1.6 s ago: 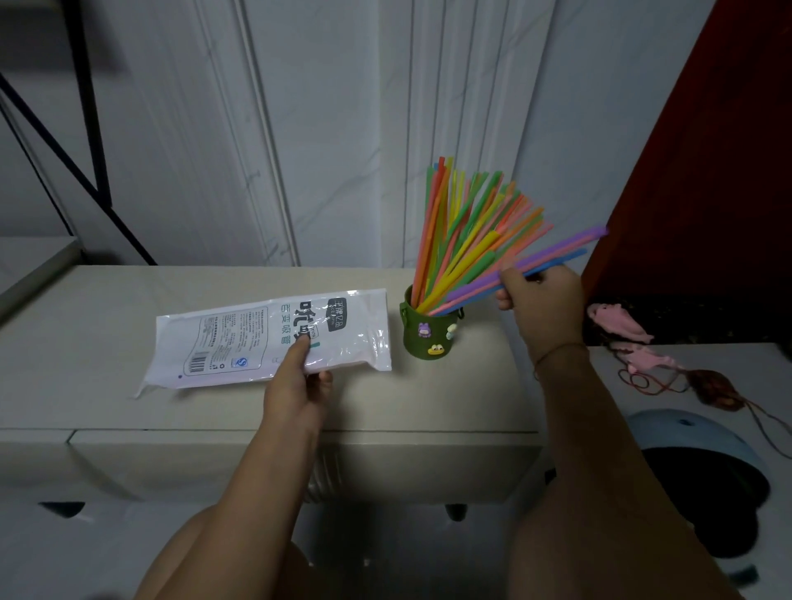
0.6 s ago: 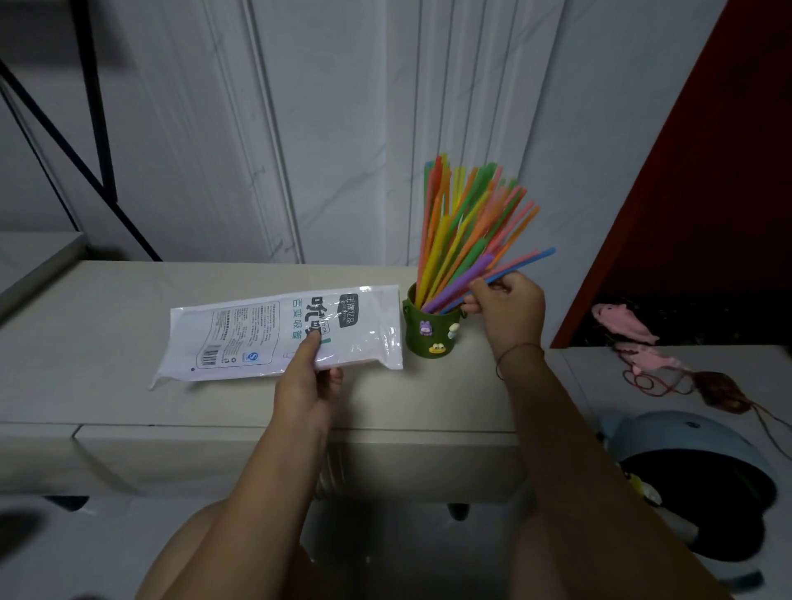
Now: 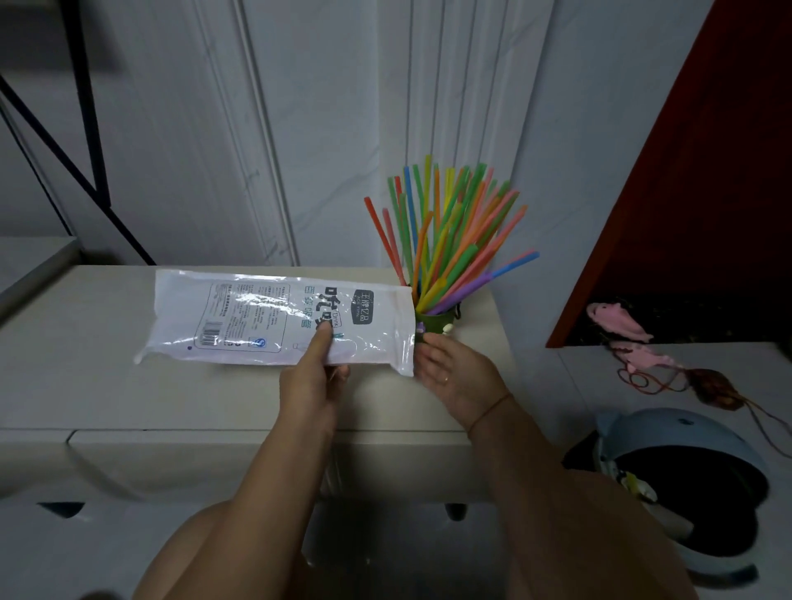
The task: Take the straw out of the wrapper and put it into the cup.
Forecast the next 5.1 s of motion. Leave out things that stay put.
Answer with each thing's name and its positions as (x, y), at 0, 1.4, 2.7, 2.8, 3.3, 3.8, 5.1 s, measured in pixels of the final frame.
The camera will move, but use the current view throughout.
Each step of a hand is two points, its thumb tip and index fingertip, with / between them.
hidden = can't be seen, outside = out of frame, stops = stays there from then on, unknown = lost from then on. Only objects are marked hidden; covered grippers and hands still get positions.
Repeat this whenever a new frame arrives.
white plastic straw wrapper: (282, 320) (324, 277) (313, 277) (308, 281) (304, 303) (322, 324) (331, 332)
bunch of purple, green and orange straws: hidden hidden hidden (438, 387) (451, 353) (450, 343) (458, 353)
left hand: (330, 322)/(323, 323) (338, 320)/(362, 321) (324, 305)/(348, 317) (322, 308)/(344, 317) (318, 319)/(315, 314) (334, 331)/(330, 332) (324, 333)/(321, 334)
right hand: (430, 334)/(419, 332) (425, 346)/(391, 342) (432, 338)/(416, 337) (424, 347)/(413, 346) (459, 344)/(460, 339) (449, 330)/(433, 324) (427, 361)/(417, 346)

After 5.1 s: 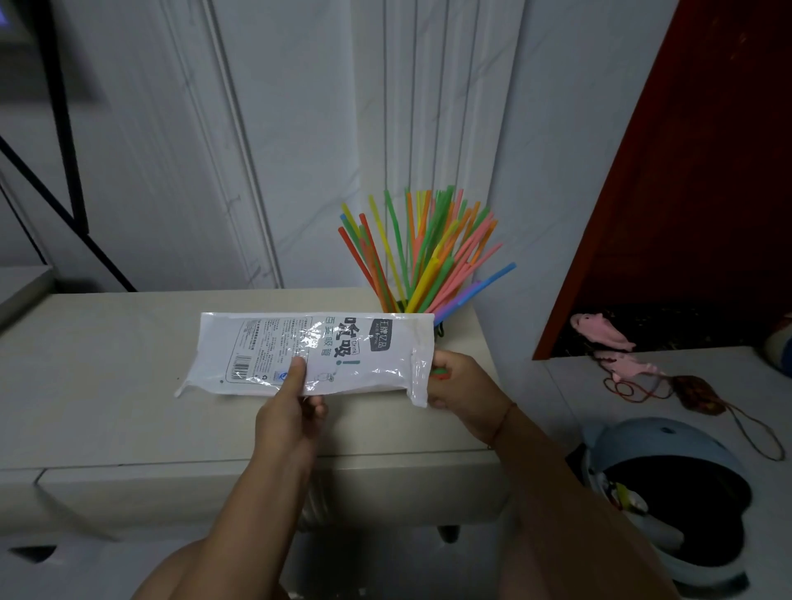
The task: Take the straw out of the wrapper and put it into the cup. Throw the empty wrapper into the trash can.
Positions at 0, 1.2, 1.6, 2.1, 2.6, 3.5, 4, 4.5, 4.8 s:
white plastic straw wrapper: (313, 355) (323, 359) (310, 358) (273, 365) (273, 364) (285, 363) stops
bunch of purple, green and orange straws: (441, 372) (466, 345) (468, 340) (490, 315) (504, 289) (454, 297) stops
left hand: (306, 357)/(302, 358) (315, 366)/(308, 358) (305, 366)/(294, 360) (270, 372)/(261, 366) (269, 371)/(263, 368) (278, 370)/(269, 365) (279, 373)/(273, 374) (264, 381)/(265, 383) (183, 392)/(195, 391)
right hand: (410, 381)/(400, 366) (444, 335)/(434, 337) (468, 326)/(459, 329) (521, 299)/(513, 303) (528, 264)/(521, 269) (440, 296)/(437, 310) (425, 341)/(429, 346) (378, 379)/(374, 371) (382, 369)/(379, 361)

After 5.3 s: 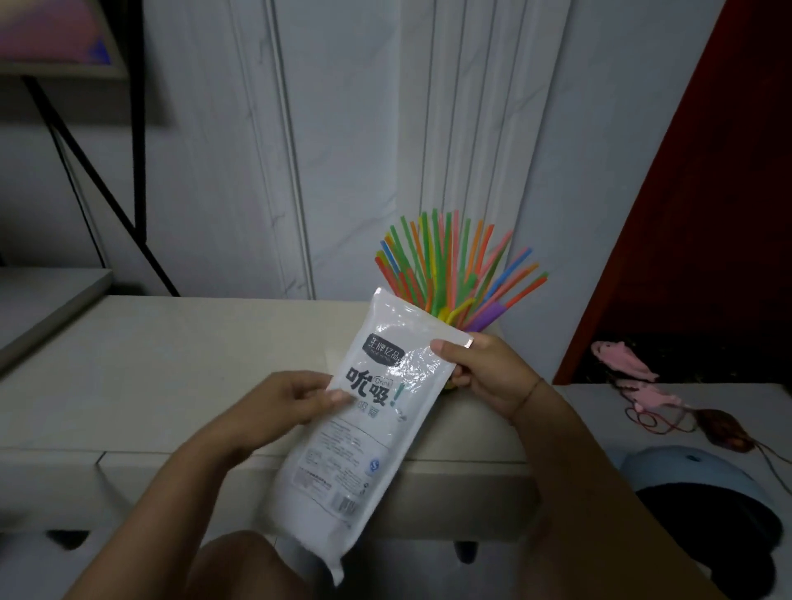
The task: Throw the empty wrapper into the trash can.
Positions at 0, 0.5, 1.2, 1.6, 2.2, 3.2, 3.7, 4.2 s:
white plastic straw wrapper: (363, 423) (383, 429) (394, 448) (399, 493) (445, 444) (729, 586) (707, 537) (710, 529)
left hand: (347, 397)/(354, 394) (369, 406)/(375, 402) (358, 440)/(372, 435) (362, 419)/(383, 437) (429, 454)/(430, 438) (637, 446)/(635, 446) (640, 449)/(641, 451) (628, 441)/(632, 443)
right hand: (431, 345)/(432, 350) (412, 395)/(400, 391) (432, 416)/(418, 415) (443, 422)/(426, 422) (465, 424)/(456, 410) outside/(753, 599) (735, 536)/(722, 550) (738, 520)/(733, 534)

